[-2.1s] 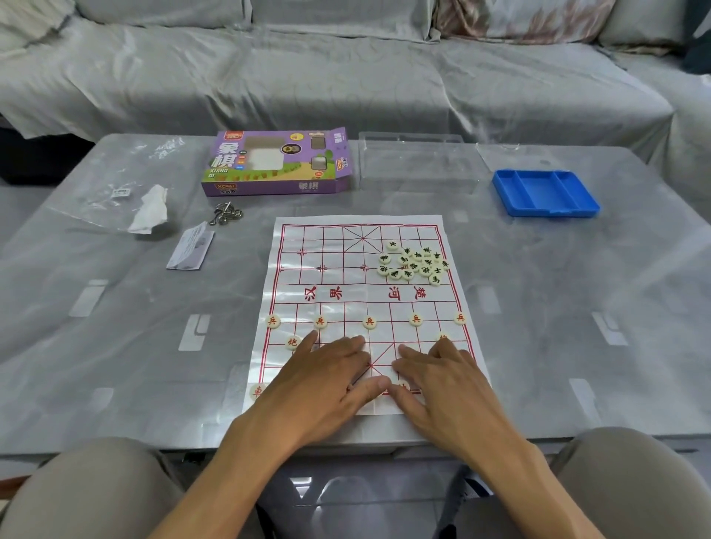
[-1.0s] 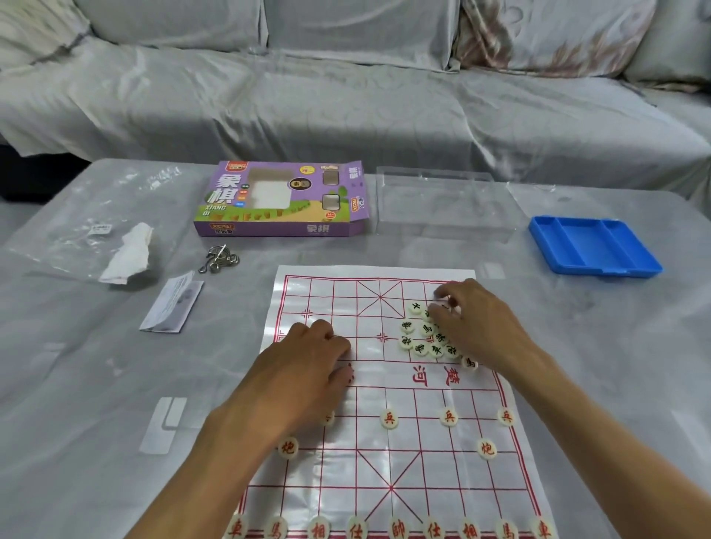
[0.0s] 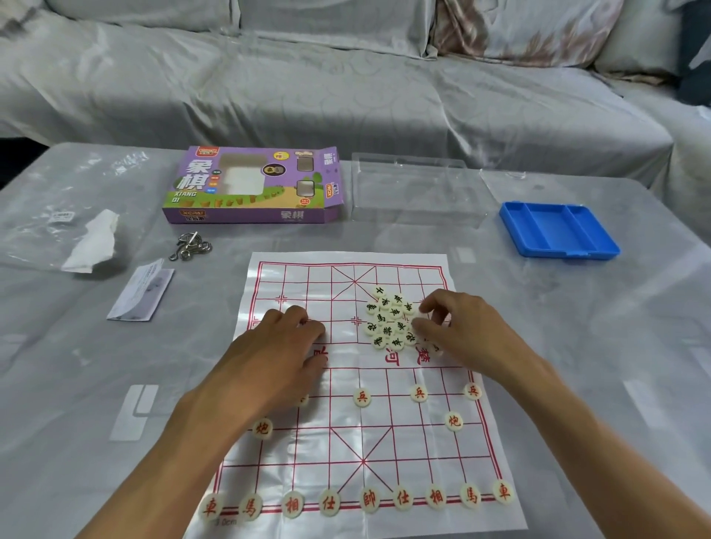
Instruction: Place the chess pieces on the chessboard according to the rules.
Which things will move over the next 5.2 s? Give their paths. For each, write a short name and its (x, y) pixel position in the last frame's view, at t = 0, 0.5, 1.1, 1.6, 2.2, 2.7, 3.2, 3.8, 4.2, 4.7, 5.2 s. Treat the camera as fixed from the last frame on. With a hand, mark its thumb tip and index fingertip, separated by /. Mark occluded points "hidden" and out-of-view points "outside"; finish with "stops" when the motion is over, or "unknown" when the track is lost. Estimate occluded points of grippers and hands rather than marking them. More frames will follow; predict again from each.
right hand: (415, 316)/(421, 308) (412, 329)/(418, 304) (423, 347)/(424, 312) (417, 307)/(430, 309) (411, 275)/(366, 309) (446, 258)/(400, 302) (453, 269)/(428, 292) (441, 354)/(447, 314) (441, 353)/(447, 316) (441, 357)/(435, 335) (424, 289)/(422, 284)

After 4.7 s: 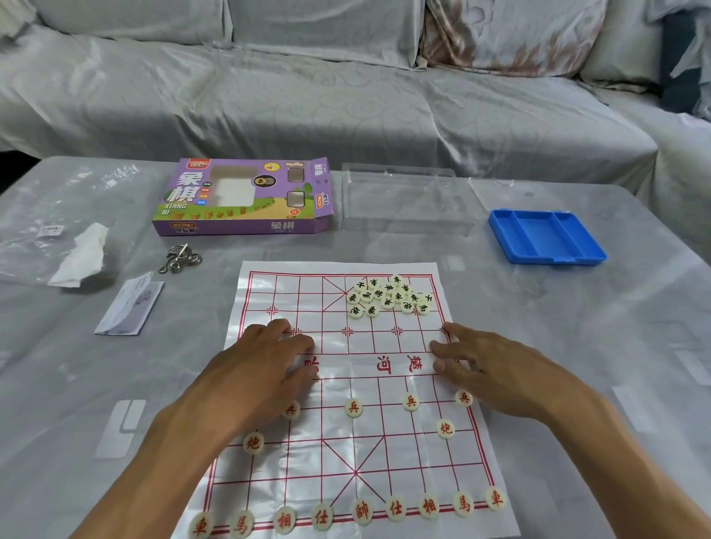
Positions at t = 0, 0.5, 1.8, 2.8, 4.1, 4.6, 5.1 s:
round black soldier piece: hidden (416, 297) (435, 321) (444, 328) hidden hidden hidden
left hand: (317, 357)/(320, 337) (319, 353)/(319, 340) (324, 361)/(319, 341) (324, 362)/(320, 339) (316, 354)/(309, 337) (241, 340)/(260, 339) (248, 348)/(272, 335)
right hand: (430, 366)/(425, 344) (413, 298)/(411, 292) (432, 329)/(422, 311) (453, 333)/(440, 325) (411, 300)/(408, 283) (384, 299)/(389, 292) (380, 303)/(383, 290)

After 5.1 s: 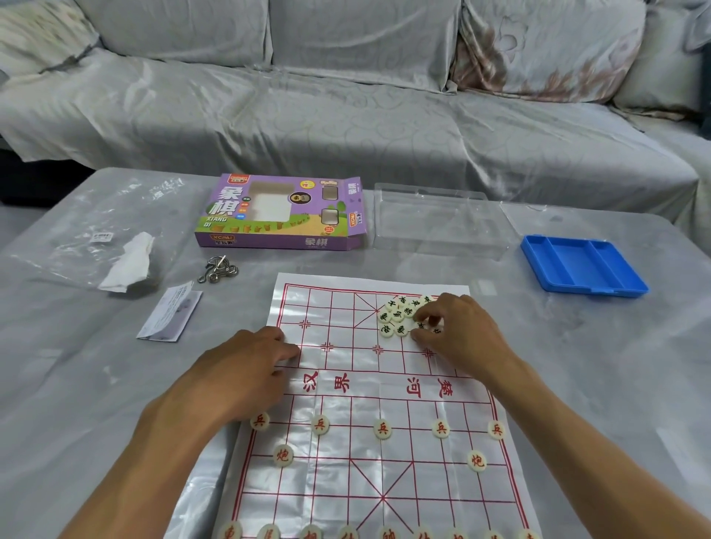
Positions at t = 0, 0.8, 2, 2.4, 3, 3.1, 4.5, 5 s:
round black soldier piece: (435, 330) (425, 350) hidden hidden (426, 353) stops
round black soldier piece: hidden hidden hidden hidden (426, 309) (431, 309) (332, 344) (326, 344)
left hand: (282, 362)/(305, 350) (279, 366)/(302, 351) (288, 368)/(299, 354) (293, 365)/(300, 358) (297, 365)/(298, 361) (298, 366)/(300, 362) (280, 371)/(302, 352) (281, 374)/(297, 356)
right hand: (411, 324)/(414, 312) (419, 348)/(417, 334) (372, 345)/(383, 338) (373, 339)/(385, 333) (434, 307)/(424, 300) (432, 307)/(432, 301) (326, 343)/(329, 327) (321, 341)/(323, 327)

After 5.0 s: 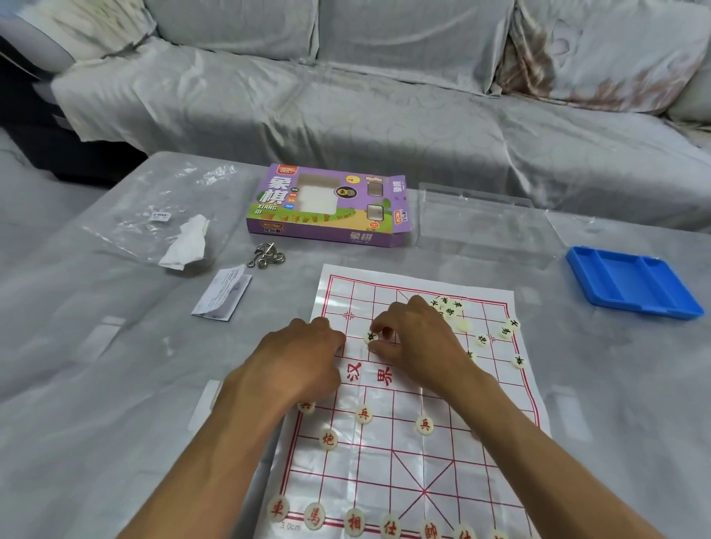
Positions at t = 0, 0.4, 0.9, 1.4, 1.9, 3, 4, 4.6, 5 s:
round black soldier piece: hidden hidden hidden (440, 295) (326, 331) hidden hidden hidden hidden
round black advisor piece: (513, 323) (513, 323) (513, 323) (513, 323) (513, 323) hidden (508, 323) (481, 323) (480, 319)
round black-character chess piece: (505, 331) (505, 331) (505, 331) (505, 331) (505, 331) (518, 336) (543, 319) stops
left hand: (329, 362)/(342, 346) (325, 359)/(342, 348) (323, 359)/(337, 345) (320, 352)/(321, 350) (294, 353)/(300, 352) (358, 338)/(368, 329) (359, 355)/(359, 364) (356, 358)/(361, 367) (362, 358)/(364, 366)
right hand: (367, 333)/(368, 320) (461, 299)/(451, 283) (464, 304)/(459, 295) (427, 301)/(434, 299) (321, 327)/(328, 318) (517, 330)/(511, 326) (499, 328)/(501, 313) (490, 320)/(478, 310) (464, 320)/(460, 317)

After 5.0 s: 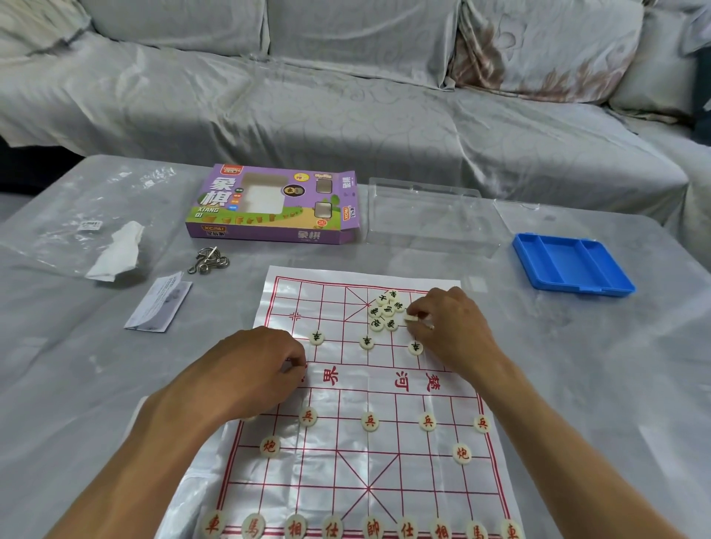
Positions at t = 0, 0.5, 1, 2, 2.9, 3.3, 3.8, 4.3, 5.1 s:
round black cannon piece: (377, 323) (377, 323) (377, 323) (377, 323) (377, 323) (378, 323) (365, 320) (297, 315) (296, 317)
round cream chess piece: (411, 318) (396, 316) stops
left hand: (303, 360)/(306, 367) (303, 363)/(307, 369) (303, 361)/(310, 367) (303, 363)/(309, 370) (298, 366)/(306, 371) (298, 367)/(307, 372) (277, 370)/(308, 365) (279, 369)/(302, 369) (221, 328)/(256, 290)
right hand: (411, 313)/(408, 310) (457, 300)/(447, 307) (432, 332)/(421, 317) (435, 332)/(432, 318) (390, 320)/(378, 314) (384, 322)/(373, 315) (354, 319)/(352, 305) (295, 316)/(294, 307) (400, 303)/(396, 298)

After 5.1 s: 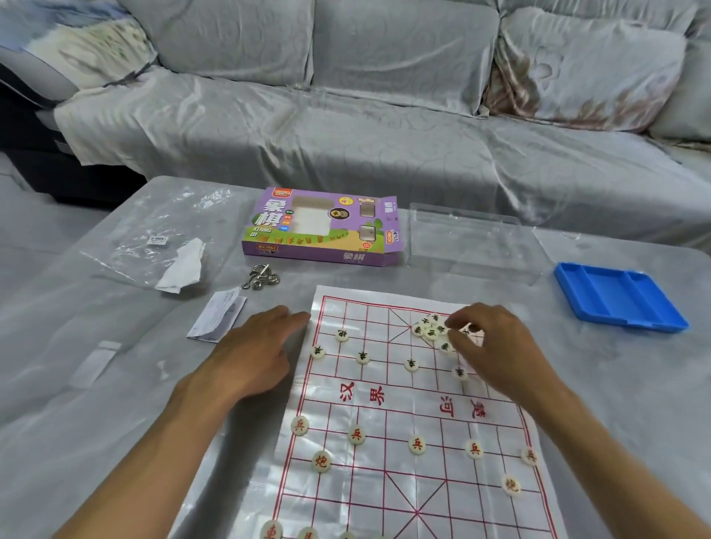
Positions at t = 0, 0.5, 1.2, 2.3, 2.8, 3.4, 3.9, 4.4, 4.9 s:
round black chariot piece: hidden (463, 324) (493, 319) hidden hidden hidden hidden (496, 320) hidden
round black horse piece: hidden hidden (455, 337) (456, 336) (454, 332) (456, 335) (469, 320) stops
left hand: (279, 343)/(309, 309) (277, 347)/(317, 315) (278, 346)/(318, 314) (286, 344)/(317, 317) (300, 340)/(318, 317) (305, 339)/(318, 320) stops
right hand: (448, 328)/(444, 323) (453, 330)/(445, 320) (491, 324)/(482, 312) (456, 338)/(452, 327) (449, 336)/(446, 324) (445, 332)/(457, 324) (478, 318)/(480, 311) (494, 321)/(493, 313) (471, 335)/(477, 322)

